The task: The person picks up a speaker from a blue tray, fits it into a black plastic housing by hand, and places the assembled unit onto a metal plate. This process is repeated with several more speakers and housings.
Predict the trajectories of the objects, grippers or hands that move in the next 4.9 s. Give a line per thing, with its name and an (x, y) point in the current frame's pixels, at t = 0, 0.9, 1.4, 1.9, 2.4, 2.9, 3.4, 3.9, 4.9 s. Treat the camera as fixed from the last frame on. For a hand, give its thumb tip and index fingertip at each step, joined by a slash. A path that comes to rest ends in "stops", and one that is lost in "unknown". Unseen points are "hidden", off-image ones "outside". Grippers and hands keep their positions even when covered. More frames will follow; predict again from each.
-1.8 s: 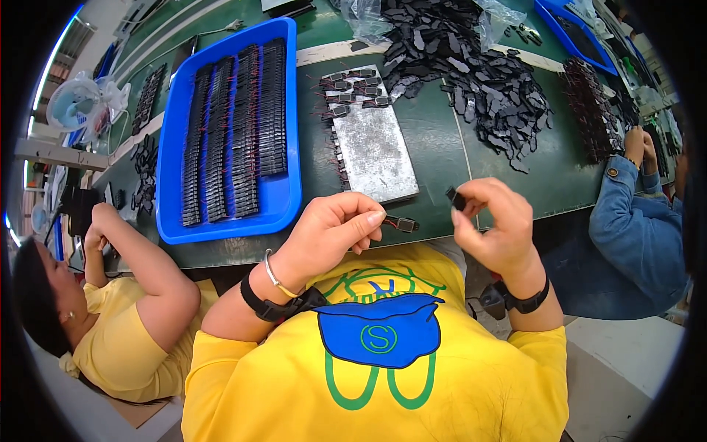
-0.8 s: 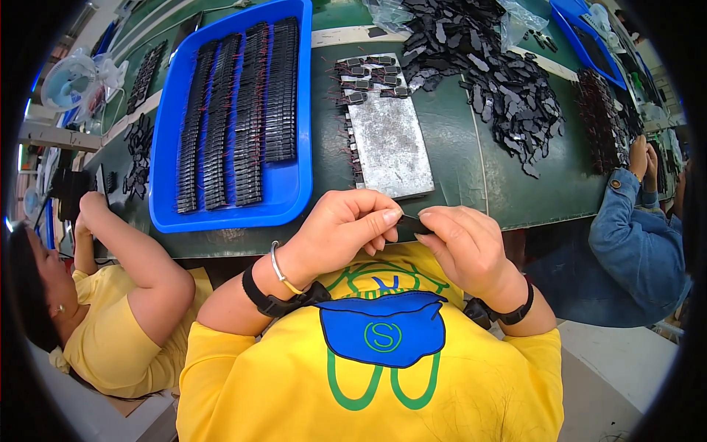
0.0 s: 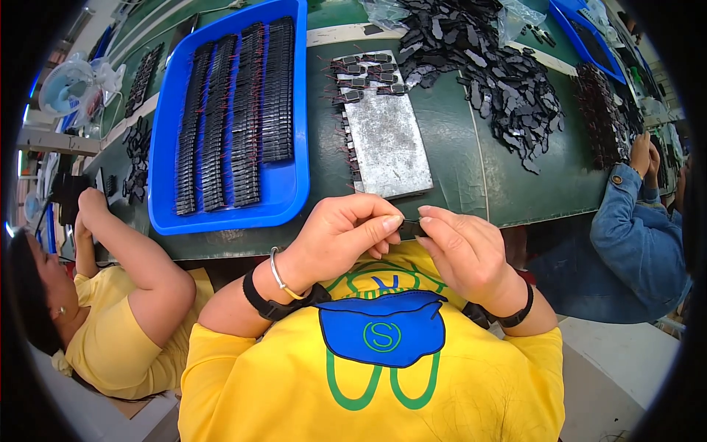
black plastic housing: (413, 230) (403, 235) (400, 235) (397, 241) (390, 243) (394, 249) (393, 237) (381, 239) (357, 234)
left hand: (393, 221)/(401, 224) (388, 244)/(386, 233) (383, 241)/(381, 228) (387, 251)/(388, 233) (386, 249)/(383, 237) (385, 257)/(388, 248) (376, 240)/(379, 229) (382, 242)/(390, 215) (338, 243)/(339, 231)
right hand: (428, 238)/(429, 220) (417, 241)/(423, 220) (408, 248)/(413, 226) (406, 251)/(412, 233) (398, 255)/(409, 242) (403, 259)/(406, 248) (400, 247)/(405, 229) (408, 247)/(415, 234) (368, 245)/(378, 227)

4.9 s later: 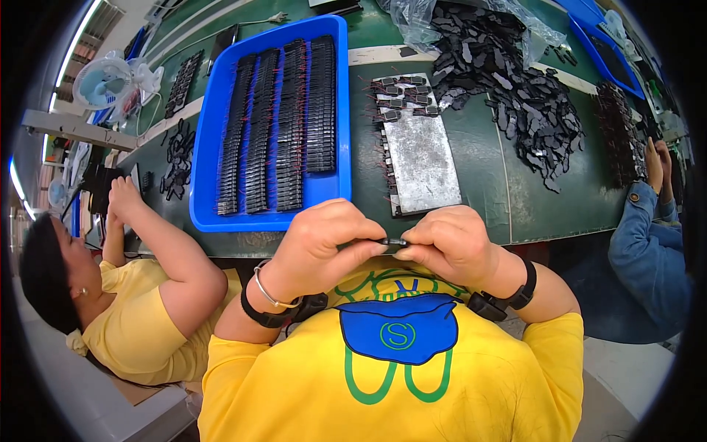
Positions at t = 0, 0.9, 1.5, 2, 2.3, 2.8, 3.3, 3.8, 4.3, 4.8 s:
black plastic housing: (392, 243) (323, 177) stops
small wired speaker: (431, 110) (432, 111) (434, 192) (432, 219) (439, 222) (433, 222) (434, 226) (433, 222) (434, 249) (438, 254)
left hand: (375, 251)/(377, 239) (315, 181)/(313, 175) (397, 215)/(401, 203) (416, 220)/(421, 212) (419, 223)/(425, 212) (416, 229)/(419, 217) (422, 216)/(425, 216) (420, 213)/(422, 218) (407, 229)/(409, 232) (409, 234)/(412, 236)
right hand: (401, 254)/(412, 237) (444, 125)/(447, 113) (439, 206)/(447, 188) (440, 231)/(443, 213) (441, 235)/(444, 214) (444, 240)/(442, 222) (447, 237)/(443, 223) (447, 237)/(442, 224) (484, 170)/(493, 151) (497, 126)/(506, 119)

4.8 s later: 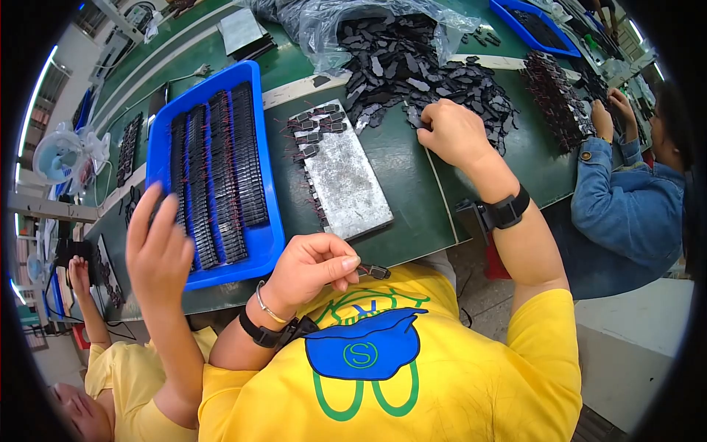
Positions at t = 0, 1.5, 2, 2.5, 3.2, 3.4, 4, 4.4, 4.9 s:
small wired speaker: (379, 272) (373, 247) (372, 246) (372, 248) (365, 254) hidden hidden hidden hidden
black plastic housing: hidden (377, 254) (376, 251) (374, 252) (366, 255) (366, 262) (367, 267) stops
left hand: (348, 259)/(352, 260) (355, 238)/(360, 240) (354, 241)/(363, 243) (353, 247)/(364, 247) (357, 265)/(355, 255) (352, 271)/(350, 261) (358, 273)/(356, 263) stops
right hand: (423, 129)/(431, 120) (400, 263)/(394, 246) (396, 257)/(388, 239) (395, 258)/(386, 241) (384, 262)/(379, 242) (383, 274)/(377, 245) (378, 274)/(378, 260) stops

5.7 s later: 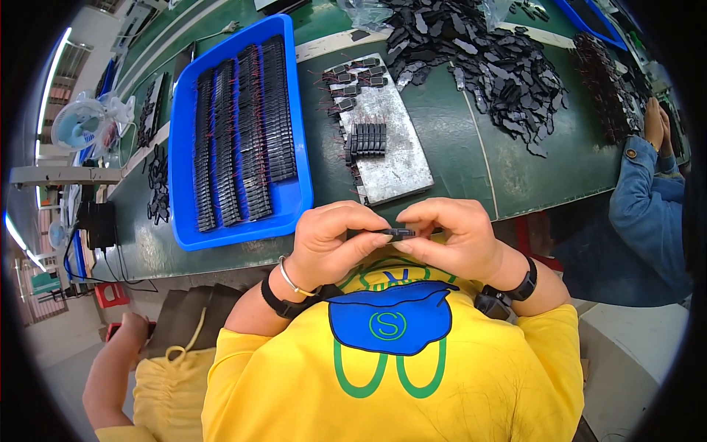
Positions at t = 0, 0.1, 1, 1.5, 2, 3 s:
black plastic housing: (397, 233) (397, 232) (290, 185) (287, 183) hidden hidden
stack of assembled black housings: (368, 139) (368, 139) (368, 139) (368, 139) (374, 142) (390, 152)
left hand: (383, 241)/(383, 229) (385, 241)/(384, 229) (281, 193)/(278, 188) (276, 188)/(275, 176) (346, 151)/(365, 134) (372, 164)/(382, 142)
right hand: (405, 246)/(408, 229) (405, 246)/(406, 231) (435, 202)/(430, 186) (435, 193)/(433, 178) (428, 178)/(429, 163) (409, 148)/(402, 129)

